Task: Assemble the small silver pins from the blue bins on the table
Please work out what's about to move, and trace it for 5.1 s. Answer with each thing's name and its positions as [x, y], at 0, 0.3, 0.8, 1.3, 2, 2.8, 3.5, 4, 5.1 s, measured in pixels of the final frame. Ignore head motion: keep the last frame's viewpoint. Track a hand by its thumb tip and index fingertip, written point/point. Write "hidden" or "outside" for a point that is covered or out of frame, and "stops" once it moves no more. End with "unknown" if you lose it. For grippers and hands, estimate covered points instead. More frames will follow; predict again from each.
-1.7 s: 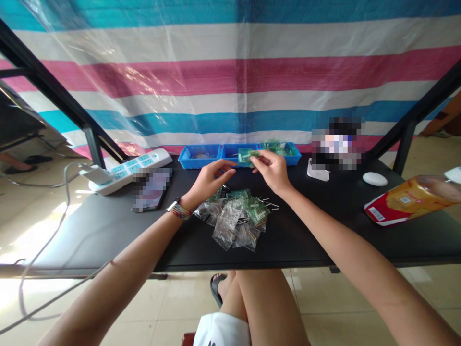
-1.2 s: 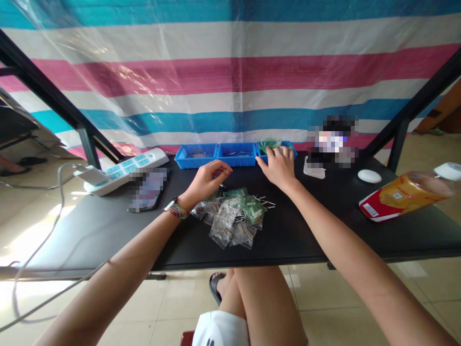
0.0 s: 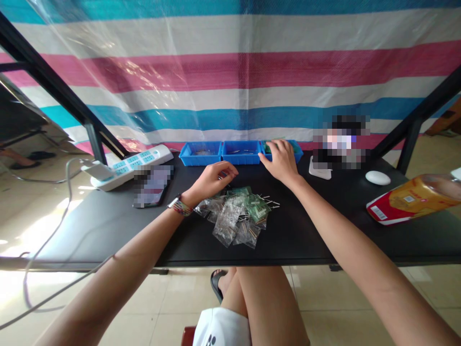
small silver pin: hidden hidden hidden hidden [228, 175] [235, 164] [235, 165] [242, 160] hidden
left hand: [234, 177]/[238, 177] [225, 182]/[234, 182] [228, 185]/[232, 184] [227, 183]/[232, 183] [231, 179]/[234, 177] [235, 164]/[228, 173] [233, 165]/[228, 174] [230, 173]/[231, 178] [239, 175]/[232, 170]
right hand: [261, 153]/[265, 145] [255, 164]/[248, 161] [253, 166]/[245, 168] [251, 166]/[244, 170] [249, 168]/[243, 171] [237, 167]/[240, 167] [238, 165]/[243, 165] [244, 158]/[248, 159] [234, 176]/[236, 174]

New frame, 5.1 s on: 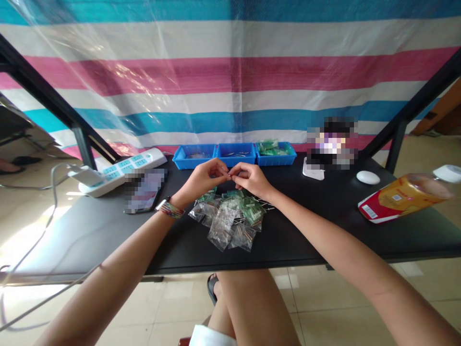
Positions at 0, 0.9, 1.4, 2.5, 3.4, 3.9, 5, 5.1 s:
small green packet of pins: [233, 195] [233, 195] [233, 195] [227, 178] [229, 172] [273, 152] hidden hidden
small silver pin: [229, 175] [230, 170] [236, 162] hidden hidden hidden hidden hidden
left hand: [233, 179]/[226, 174] [227, 170]/[223, 174] [225, 166]/[222, 177] [229, 173]/[220, 172] [225, 165]/[224, 177] [228, 174]/[229, 179] [234, 190]/[232, 186] [233, 188]/[230, 185]
right hand: [229, 179]/[230, 177] [232, 169]/[236, 171] [238, 162]/[241, 164] [230, 176]/[232, 167] [230, 172]/[236, 170] [275, 155]/[272, 157] [237, 180]/[238, 184] [236, 180]/[237, 184]

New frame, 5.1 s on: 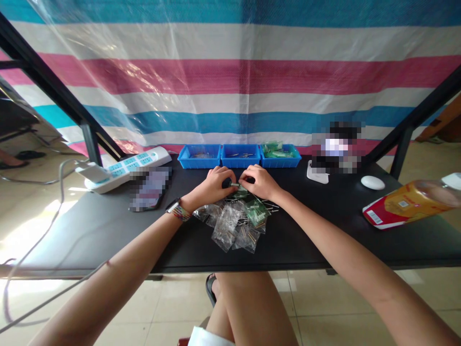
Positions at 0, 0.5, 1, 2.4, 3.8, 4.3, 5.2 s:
small green packet of pins: [240, 191] [239, 174] [237, 165] [273, 148] hidden hidden hidden
small silver pin: hidden hidden hidden [237, 178] [250, 158] [235, 173] [235, 174]
left hand: [238, 188]/[235, 185] [236, 170]/[225, 177] [234, 168]/[233, 172] [232, 183]/[239, 182] [250, 167]/[242, 170] [235, 172]/[228, 183] [235, 173]/[230, 176]
right hand: [241, 180]/[242, 184] [237, 172]/[243, 170] [242, 174]/[238, 167] [241, 178]/[234, 179] [254, 160]/[255, 161] [240, 177]/[243, 174] [239, 174]/[240, 174]

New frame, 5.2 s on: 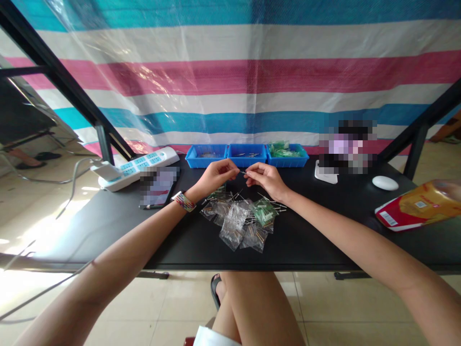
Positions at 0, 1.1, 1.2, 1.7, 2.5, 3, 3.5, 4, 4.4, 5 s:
small green packet of pins: [218, 193] [216, 190] [216, 187] [235, 177] [240, 169] [280, 144] stops
small clear packet of pins: hidden hidden hidden hidden [224, 198] [224, 198] [226, 196] [230, 179] [240, 172] [234, 170]
left hand: [242, 171]/[237, 175] [217, 190]/[219, 181] [216, 191]/[218, 182] [237, 183]/[232, 177] [239, 168]/[234, 173] [232, 192]/[237, 191] [226, 197]/[232, 194] [232, 173]/[233, 171] [237, 167]/[234, 169] [235, 168]/[237, 169]
right hand: [246, 173]/[247, 172] [264, 154]/[259, 154] [264, 156]/[259, 156] [238, 180]/[239, 172] [245, 169]/[243, 158] [288, 142]/[282, 140] [278, 155]/[274, 144] [249, 173]/[245, 169] [238, 176]/[244, 173] [244, 179]/[236, 173]

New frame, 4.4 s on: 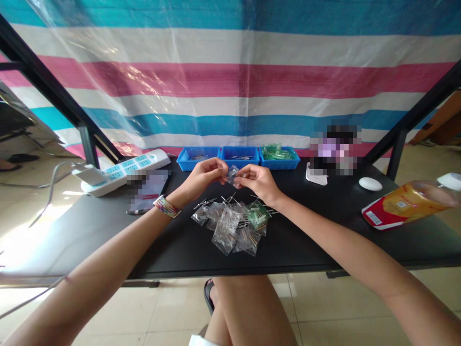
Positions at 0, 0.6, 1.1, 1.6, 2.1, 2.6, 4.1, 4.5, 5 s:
small clear packet of pins: [232, 176] [226, 174] [199, 158] hidden hidden hidden hidden hidden hidden
small silver pin: hidden [232, 196] [230, 198] [234, 195] [237, 181] [234, 177] hidden hidden hidden
small silver pin: hidden hidden hidden hidden hidden hidden [228, 193] [231, 189] [233, 179]
left hand: [230, 171]/[226, 172] [227, 172]/[229, 173] [198, 152]/[196, 148] [202, 157]/[201, 152] [210, 161]/[211, 159] [232, 178]/[229, 179] [227, 192]/[234, 187] [228, 188]/[230, 190] [233, 177]/[229, 183]
right hand: [230, 180]/[237, 176] [237, 182]/[229, 176] [235, 199]/[229, 204] [241, 193]/[236, 198] [246, 184]/[243, 184] [238, 178]/[239, 176] [248, 170]/[244, 170] [241, 180]/[236, 182] [235, 183]/[236, 182]

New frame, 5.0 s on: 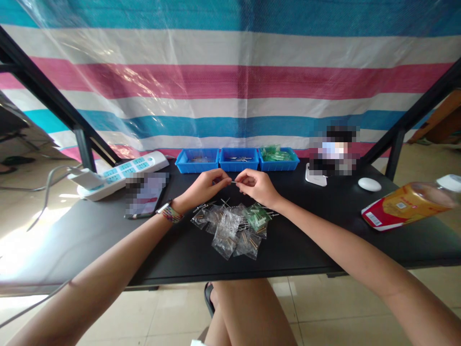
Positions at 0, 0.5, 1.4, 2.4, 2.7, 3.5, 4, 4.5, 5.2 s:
small silver pin: hidden hidden [229, 202] [236, 177] [236, 176] hidden hidden hidden hidden
small silver pin: hidden hidden hidden [222, 198] [222, 198] [222, 198] [224, 184] [233, 176] [235, 177]
left hand: [233, 180]/[229, 185] [231, 178]/[230, 182] [229, 200]/[231, 201] [234, 181]/[226, 180] [235, 181]/[229, 181] [219, 198]/[227, 198] [226, 185]/[233, 182] [231, 176]/[223, 179] [234, 181]/[229, 178]
right hand: [235, 185]/[237, 184] [237, 177]/[240, 179] [255, 169]/[249, 168] [237, 178]/[242, 177] [239, 171]/[242, 178] [255, 165]/[250, 161] [249, 172]/[246, 172] [234, 184]/[237, 179] [238, 175]/[240, 182]

